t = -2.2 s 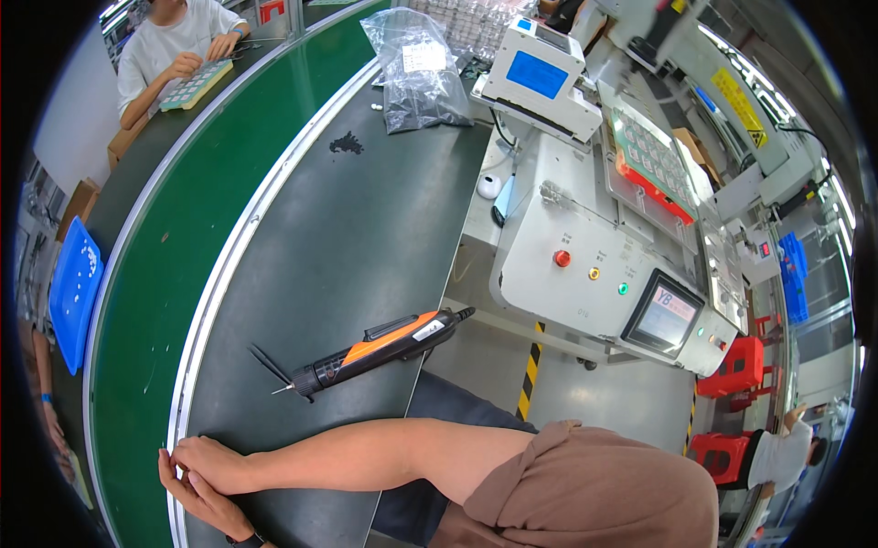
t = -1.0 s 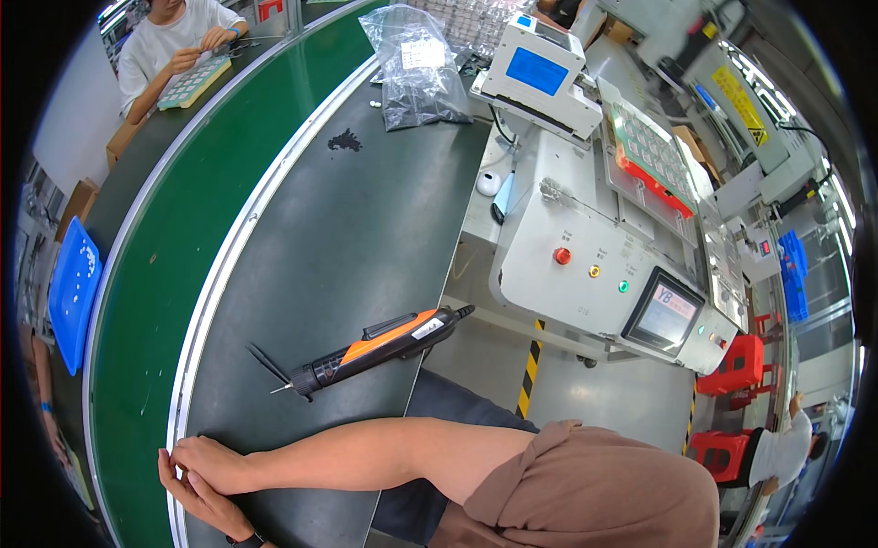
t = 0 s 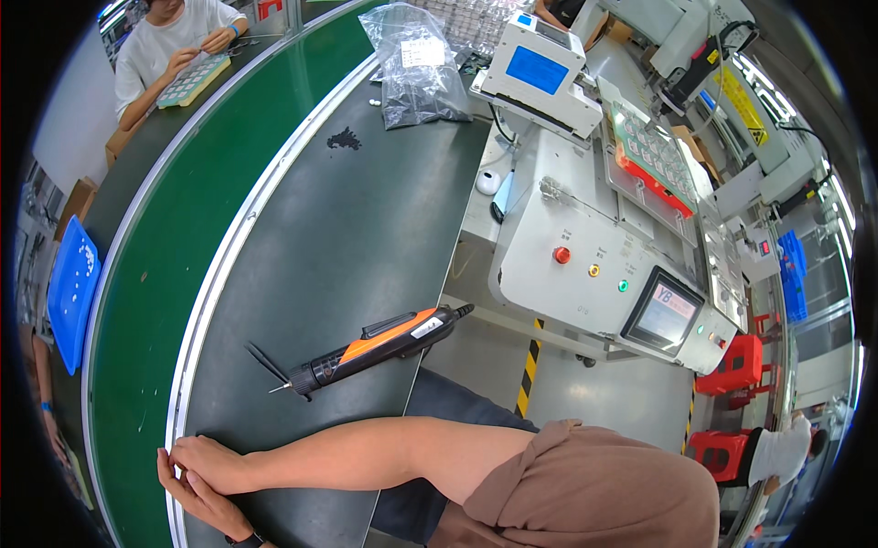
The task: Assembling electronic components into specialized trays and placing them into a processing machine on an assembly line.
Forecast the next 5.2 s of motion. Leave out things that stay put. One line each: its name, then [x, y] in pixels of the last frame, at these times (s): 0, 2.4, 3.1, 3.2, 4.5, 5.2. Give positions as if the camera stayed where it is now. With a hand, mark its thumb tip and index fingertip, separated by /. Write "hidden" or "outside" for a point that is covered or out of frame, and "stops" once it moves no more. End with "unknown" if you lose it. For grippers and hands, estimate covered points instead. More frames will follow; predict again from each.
right hand: [187, 475]/[186, 469] [210, 525]/[199, 517] outside/[200, 542] outside/[201, 543] [203, 462]/[199, 450] [206, 465]/[201, 454]

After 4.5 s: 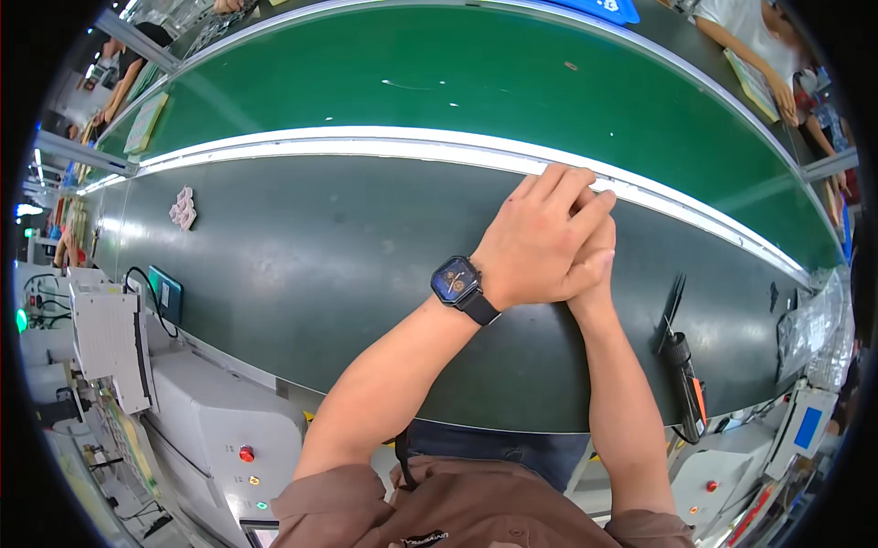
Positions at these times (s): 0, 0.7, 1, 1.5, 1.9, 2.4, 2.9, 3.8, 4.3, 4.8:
left hand: [598, 252]/[609, 199] [594, 247]/[602, 197] [595, 246]/[601, 197] [594, 246]/[598, 195] [601, 248]/[601, 200] [605, 247]/[606, 199] [574, 238]/[576, 191] unknown
right hand: [547, 212]/[557, 203] [543, 216]/[550, 204] [543, 214]/[549, 203] [544, 212]/[549, 203] [554, 213]/[551, 196] [559, 213]/[558, 196] [524, 218]/[526, 212] [487, 177]/[481, 174] stops

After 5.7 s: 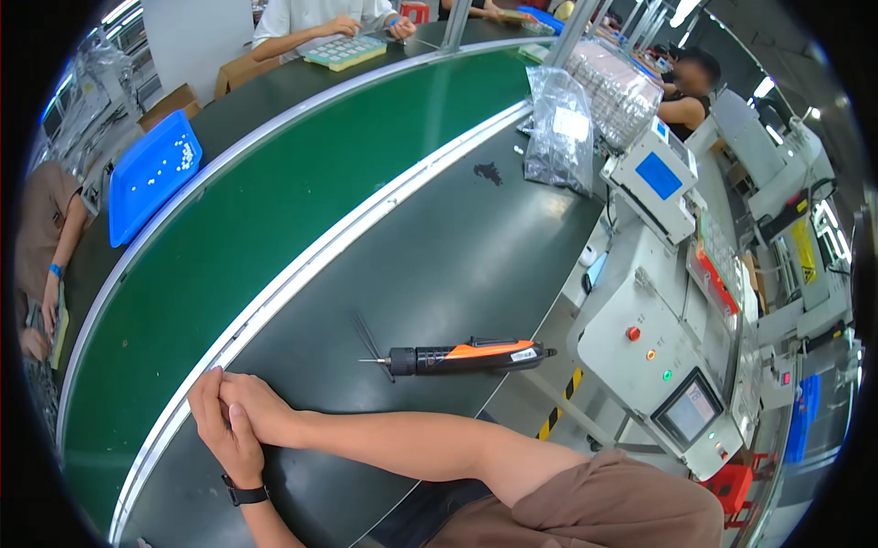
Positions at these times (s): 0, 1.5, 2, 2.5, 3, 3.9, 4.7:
left hand: [232, 403]/[215, 373] [247, 400]/[228, 374] [252, 389]/[229, 364] [252, 387]/[229, 369] [249, 373]/[232, 355] unknown
right hand: [219, 408]/[222, 401] [231, 409]/[234, 398] [242, 390]/[241, 382] [247, 383]/[246, 377] [244, 365]/[239, 356] [230, 368]/[223, 363] [227, 375]/[222, 373]

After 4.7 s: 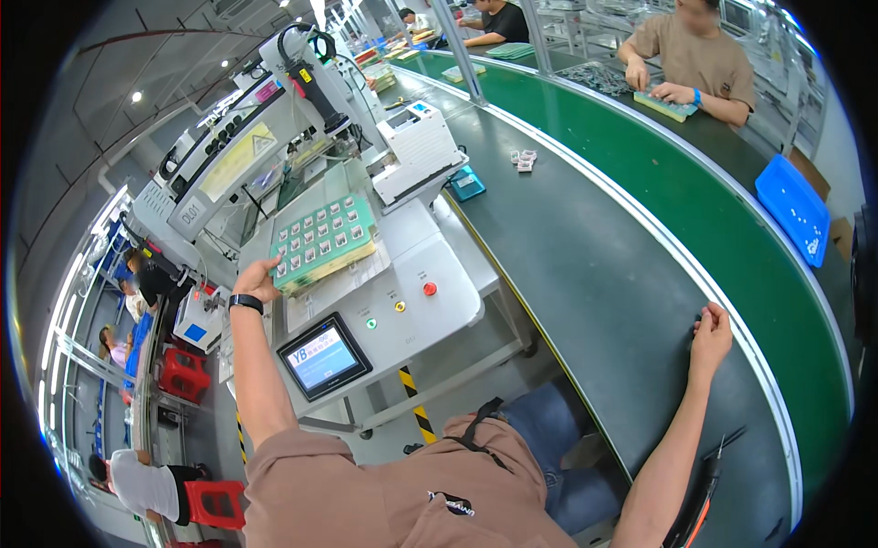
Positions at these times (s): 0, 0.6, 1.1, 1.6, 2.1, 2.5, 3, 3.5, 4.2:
green tray of circuit board modules: [322, 238] [318, 228] [532, 253] [651, 364] [646, 382] stops
left hand: [277, 257]/[286, 256] [266, 242]/[275, 233] [454, 239]/[464, 229] [614, 320]/[616, 315] [604, 345]/[607, 335] [674, 235]/[673, 236] [682, 258]/[683, 255] [683, 259]/[683, 257] [685, 261]/[685, 264]
right hand: [708, 309]/[707, 304] [709, 310]/[709, 304] [694, 328]/[692, 319] [690, 416]/[696, 402] [685, 431]/[696, 417] [739, 379]/[755, 369] [703, 348]/[708, 326] [643, 352]/[642, 320] [751, 373]/[759, 356]

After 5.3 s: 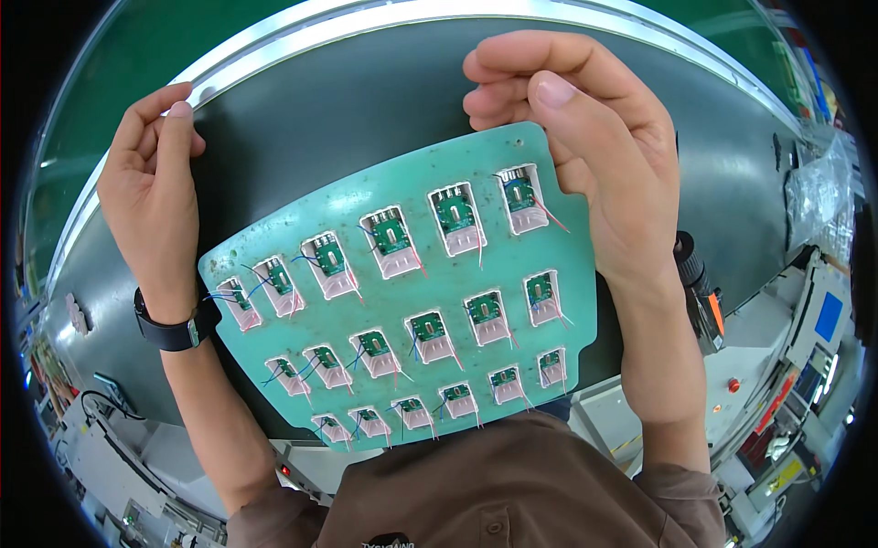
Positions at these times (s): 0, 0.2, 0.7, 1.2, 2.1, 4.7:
left hand: [182, 106]/[189, 89] [185, 107]/[193, 91] [183, 108]/[189, 89] [180, 111]/[187, 92] [186, 105]/[198, 104] [184, 116]/[197, 110]
right hand: [552, 81]/[487, 53] [554, 74]/[489, 57] [567, 61]/[532, 58] [555, 59]/[523, 59] [593, 57]/[546, 39] [550, 40]/[517, 50]

